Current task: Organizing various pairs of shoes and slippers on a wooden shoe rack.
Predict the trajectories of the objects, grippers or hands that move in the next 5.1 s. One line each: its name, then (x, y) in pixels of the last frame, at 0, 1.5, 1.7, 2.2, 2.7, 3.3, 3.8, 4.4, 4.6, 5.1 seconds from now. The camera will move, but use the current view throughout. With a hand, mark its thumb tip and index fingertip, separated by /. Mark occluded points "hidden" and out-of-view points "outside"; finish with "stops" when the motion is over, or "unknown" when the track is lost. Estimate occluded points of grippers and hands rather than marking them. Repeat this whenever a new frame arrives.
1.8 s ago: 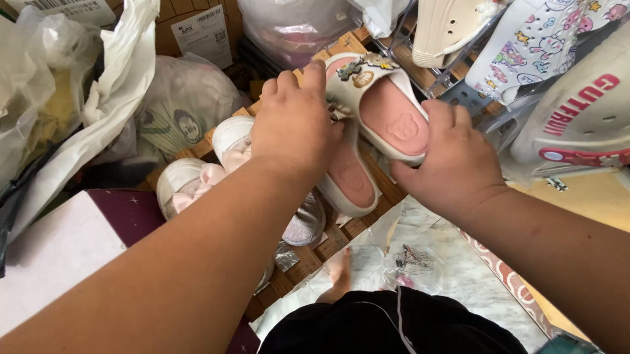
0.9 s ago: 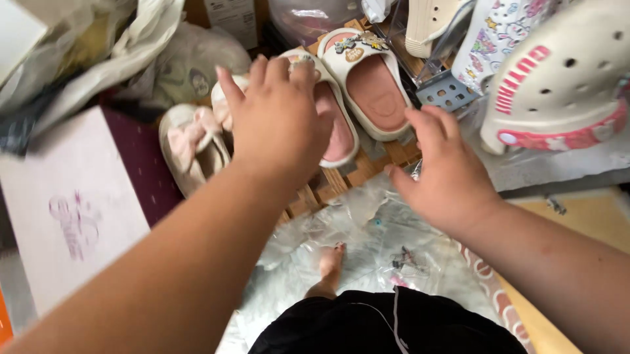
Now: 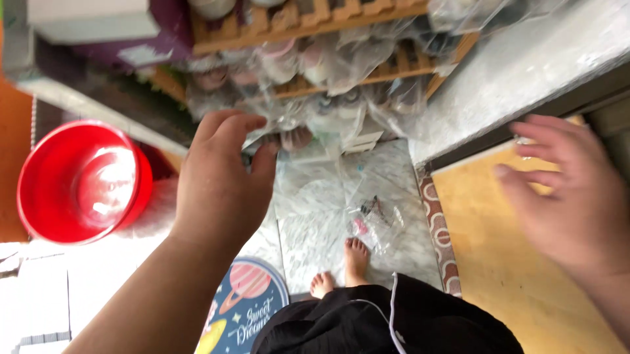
pair of pale pink shoes with bows: (236, 6) (236, 6) (236, 6) (236, 6) (236, 6) (236, 6) (236, 6) (264, 35) (262, 35) (270, 53)
left hand: (269, 147)/(260, 125) (227, 247)/(228, 219) (268, 255)/(267, 226) (384, 282)/(378, 249) (378, 246)/(370, 218) (251, 76)/(247, 49) (283, 68)/(284, 8) (284, 68)/(277, 52) (272, 59)/(267, 59) (292, 74)/(281, 69)
right hand: (500, 170)/(517, 129) (420, 271)/(425, 225) (462, 287)/(463, 239) (586, 336)/(575, 289) (546, 303)/(539, 255) (351, 142)/(348, 106) (332, 116)/(337, 85) (340, 95)/(338, 67) (341, 86)/(340, 60) (331, 112)/(335, 100)

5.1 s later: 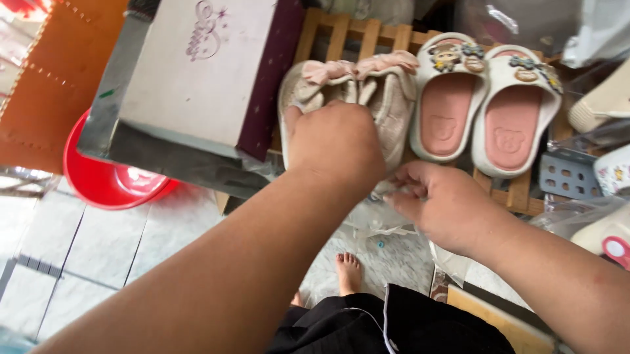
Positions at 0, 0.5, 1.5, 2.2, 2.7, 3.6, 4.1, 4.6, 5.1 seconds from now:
pair of white and pink slides with charms: (479, 103) (479, 103) (479, 103) (479, 103) (479, 103) (479, 103) (479, 103) (479, 103) (416, 93)
pair of pale pink shoes with bows: (346, 113) (344, 156) (180, 258) (195, 220) (199, 219) (196, 234) stops
left hand: (367, 158)/(356, 145) (333, 208)/(339, 196) (161, 286)/(166, 281) (185, 235)/(186, 232) (195, 229)/(190, 226) (223, 196)/(229, 184) (352, 180)/(352, 150) (417, 154)/(418, 110) (430, 145)/(417, 96)
right hand: (387, 201)/(393, 185) (358, 233)/(353, 211) (190, 285)/(187, 248) (193, 239)/(182, 224) (198, 233)/(188, 215) (214, 193)/(211, 172) (364, 183)/(377, 143) (404, 188)/(431, 141) (418, 199)/(447, 154)

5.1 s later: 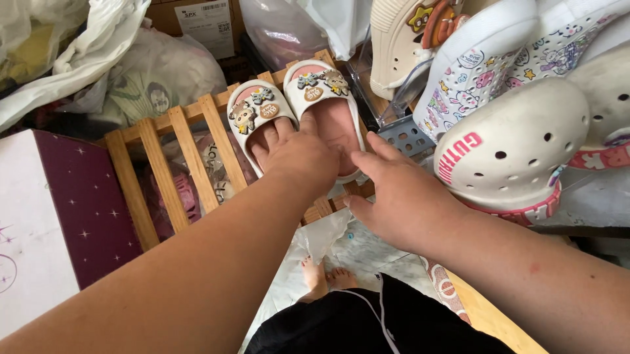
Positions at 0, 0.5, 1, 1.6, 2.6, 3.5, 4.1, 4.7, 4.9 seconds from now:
pair of white and pink slides with charms: (295, 118) (287, 144) (232, 232) outside outside outside outside outside outside
left hand: (339, 149)/(304, 112) (328, 171)/(294, 135) (277, 241)/(254, 200) (205, 350)/(183, 315) outside outside outside outside outside
right hand: (353, 207)/(356, 151) (352, 179)/(362, 123) (250, 215)/(245, 174) (149, 353)/(137, 321) outside outside outside outside outside

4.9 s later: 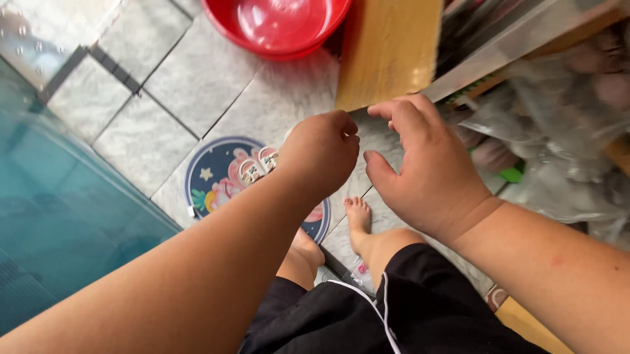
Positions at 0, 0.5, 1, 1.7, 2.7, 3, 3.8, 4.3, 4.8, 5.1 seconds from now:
cream clog with pink strap and black charm: hidden hidden hidden hidden hidden hidden hidden outside (469, 251) (364, 193)
left hand: (351, 139)/(350, 132) outside unknown
right hand: (371, 157)/(375, 114) outside unknown

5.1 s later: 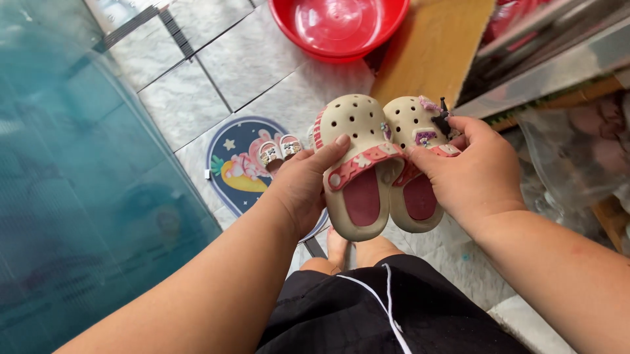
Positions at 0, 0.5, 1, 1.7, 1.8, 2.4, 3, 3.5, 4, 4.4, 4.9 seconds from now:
cream clog with pink strap and lettering: (356, 165) (205, 60) (266, 82) (289, 103) (288, 103) (289, 96) stops
cream clog with pink strap and black charm: (416, 162) (335, 107) (323, 99) (325, 105) (322, 104) (317, 96) stops
left hand: (343, 138)/(344, 145) (290, 106)/(290, 99) (293, 102)/(297, 106) (298, 129)/(298, 122) (295, 133)/(294, 124) (302, 129)/(303, 120) (335, 86)/(333, 82) (558, 17)/(538, 27) outside outside outside
right hand: (414, 152)/(451, 121) (336, 102)/(364, 76) (328, 97)/(346, 83) (332, 119)/(336, 106) (330, 125)/(333, 111) (326, 131)/(327, 108) (338, 97)/(350, 56) (596, 43)/outside outside outside outside

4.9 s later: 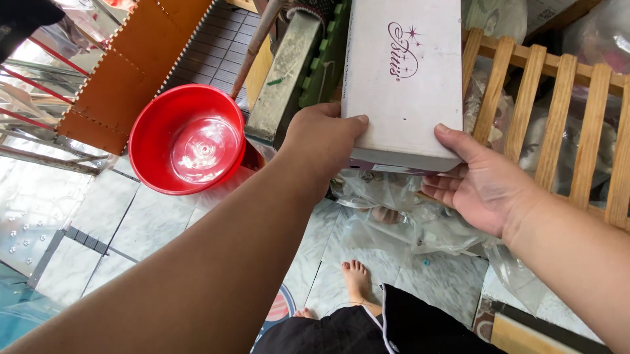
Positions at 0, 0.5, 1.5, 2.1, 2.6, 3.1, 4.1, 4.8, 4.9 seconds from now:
white and purple shoebox: (404, 77) (430, 140) (229, 244) (137, 279) (132, 295) (161, 297) (171, 305) stops
left hand: (367, 118)/(361, 117) (388, 163)/(375, 151) (223, 297)/(236, 272) (148, 321)/(169, 304) (152, 320)/(161, 309) (173, 303)/(181, 301) (189, 265)/(189, 261) (265, 215)/(268, 208) (282, 212)/(285, 207)
right hand: (441, 129)/(427, 141) (467, 191)/(437, 179) (288, 275)/(291, 267) (191, 278)/(206, 276) (171, 287)/(179, 285) (194, 286)/(195, 275) (198, 263)/(200, 251) (268, 212)/(273, 204) (285, 213)/(290, 205)

